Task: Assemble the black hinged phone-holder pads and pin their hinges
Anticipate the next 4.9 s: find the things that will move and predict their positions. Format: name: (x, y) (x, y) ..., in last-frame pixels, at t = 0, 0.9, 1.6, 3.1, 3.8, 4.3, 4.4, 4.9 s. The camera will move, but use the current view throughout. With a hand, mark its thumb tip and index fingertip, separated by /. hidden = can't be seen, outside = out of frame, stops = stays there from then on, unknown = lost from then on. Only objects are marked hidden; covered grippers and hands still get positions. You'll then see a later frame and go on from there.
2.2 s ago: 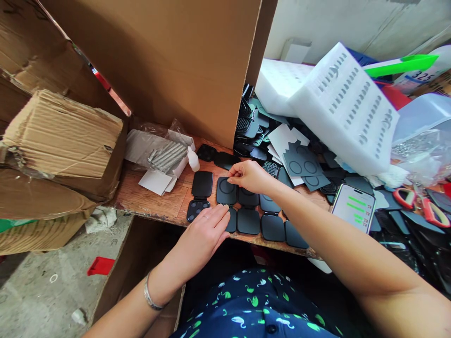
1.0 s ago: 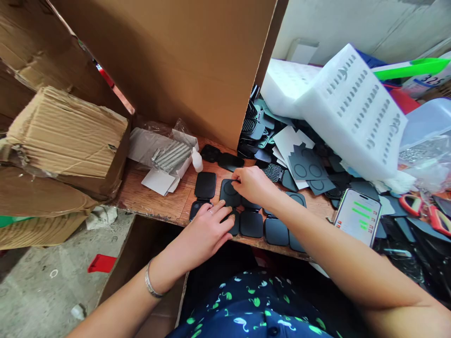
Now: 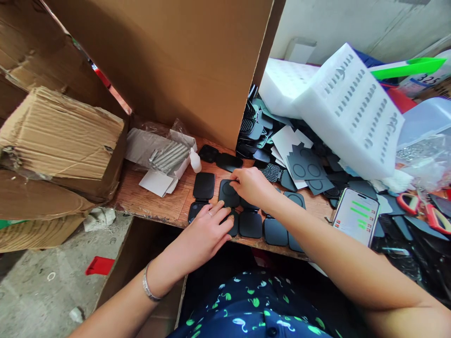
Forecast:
black hinged phone-holder pad: (296, 221) (296, 221) (296, 221) (303, 226) (312, 248) (318, 257) (318, 259) (329, 271)
plain black square cover sheet: (296, 242) (296, 242) (296, 242) (304, 242) (328, 273) (332, 284) (332, 287) (340, 303)
left hand: (226, 233)/(234, 223) (225, 232)/(234, 221) (264, 250)/(277, 235) (301, 286)/(311, 277) (319, 238)/(327, 236) (306, 232)/(330, 241) (306, 232)/(330, 241) (319, 238)/(354, 254)
right hand: (234, 182)/(233, 183) (231, 201)/(222, 188) (321, 276)/(315, 257) (301, 247)/(312, 238) (349, 282)/(347, 270) (354, 281)/(349, 273) (353, 283)/(348, 275) (351, 296)/(337, 291)

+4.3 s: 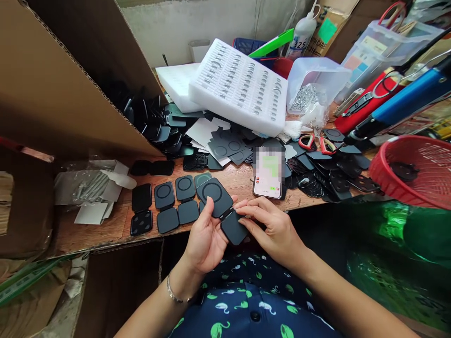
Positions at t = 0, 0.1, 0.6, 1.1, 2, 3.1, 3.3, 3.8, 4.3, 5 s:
black hinged phone-holder pad: (225, 213) (226, 215) (231, 220) (220, 208) (233, 220) (228, 215) (231, 216) (234, 216) (229, 210) (232, 219)
plain black square cover sheet: (235, 228) (235, 230) (238, 239) (231, 222) (243, 238) (239, 229) (241, 234) (247, 233) (240, 229) (239, 258)
left hand: (212, 199)/(236, 197) (213, 199)/(237, 197) (221, 199)/(249, 199) (220, 200)/(229, 191) (240, 214)/(243, 202) (236, 207)/(230, 191) (238, 208)/(237, 195) (240, 210)/(242, 201) (237, 211)/(233, 196) (234, 209)/(245, 219)
right hand: (244, 219)/(234, 214) (243, 220)/(234, 217) (238, 230)/(231, 232) (249, 217)/(246, 212) (247, 227)/(244, 229) (249, 221)/(238, 222) (252, 227)/(239, 229) (256, 229)/(266, 204) (256, 231)/(243, 232) (259, 266)/(249, 267)

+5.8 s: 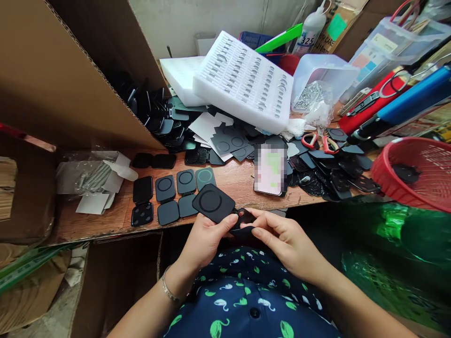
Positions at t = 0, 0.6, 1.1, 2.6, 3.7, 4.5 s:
plain black square cover sheet: (244, 231) (250, 228) (242, 223) (242, 224) (241, 224) (245, 217)
left hand: (241, 216)/(237, 220) (236, 204)/(246, 214) (236, 206)/(242, 215) (234, 205)/(244, 213) (237, 206)/(244, 218) (245, 228)/(237, 229)
right hand: (252, 229)/(249, 238) (251, 218)/(256, 228) (241, 219)/(247, 222) (240, 215)/(246, 220) (240, 217)/(243, 221) (230, 270)/(226, 216)

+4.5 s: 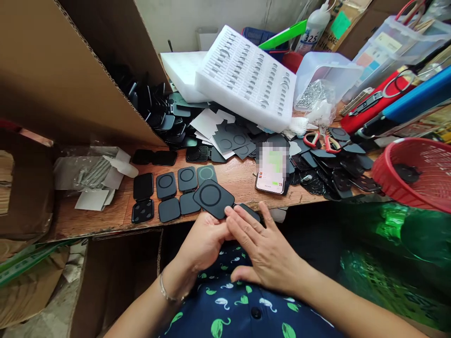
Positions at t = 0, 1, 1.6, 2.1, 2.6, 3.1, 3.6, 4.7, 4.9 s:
black hinged phone-holder pad with pale ring: (206, 178) (206, 178) (206, 178) (206, 178) (206, 178) (206, 178) (206, 189) stops
black hinged phone-holder pad: (233, 208) (232, 188) (223, 186) (225, 187) (220, 187) (223, 184) stops
plain black square cover sheet: (249, 214) (250, 192) hidden hidden hidden hidden hidden hidden hidden
left hand: (249, 226)/(241, 226) (187, 217)/(193, 216) (152, 204)/(136, 196) (151, 205)/(137, 196) (150, 206)/(137, 198) (167, 200)/(160, 197) (173, 193)/(165, 191) (170, 192)/(168, 192) (170, 194)/(169, 192)
right hand: (232, 267)/(230, 213) (254, 186)/(249, 184) (243, 206)/(224, 192) (239, 206)/(227, 196) (236, 207)/(228, 199) (231, 201)/(229, 196) (211, 175)/(214, 178) (197, 182)/(199, 185) (196, 183)/(197, 185)

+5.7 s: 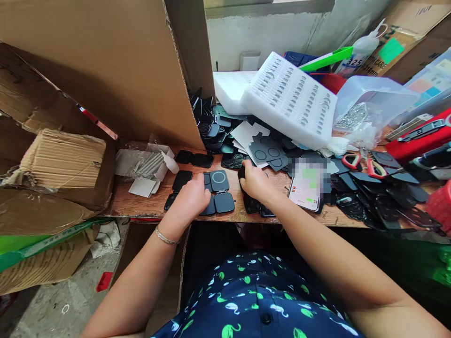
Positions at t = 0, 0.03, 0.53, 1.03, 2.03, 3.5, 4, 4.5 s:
black hinged phone-holder pad: (206, 194) (206, 194) (208, 192) (196, 185) (202, 195) stops
dark green hinged phone-holder pad: (221, 192) (221, 192) (224, 188) (217, 171) (223, 198) stops
left hand: (204, 189)/(201, 180) (206, 191)/(202, 182) (213, 189)/(208, 182) (197, 183)/(196, 173) (196, 197)/(195, 182) (143, 157)/(139, 154) (153, 149)/(149, 147) (148, 151)/(146, 151)
right hand: (245, 178)/(243, 165) (244, 179)/(243, 166) (230, 182)/(234, 179) (222, 177)/(220, 172) (255, 219)/(253, 201) (256, 218)/(248, 205) (252, 223)/(244, 213) (249, 217)/(239, 207)

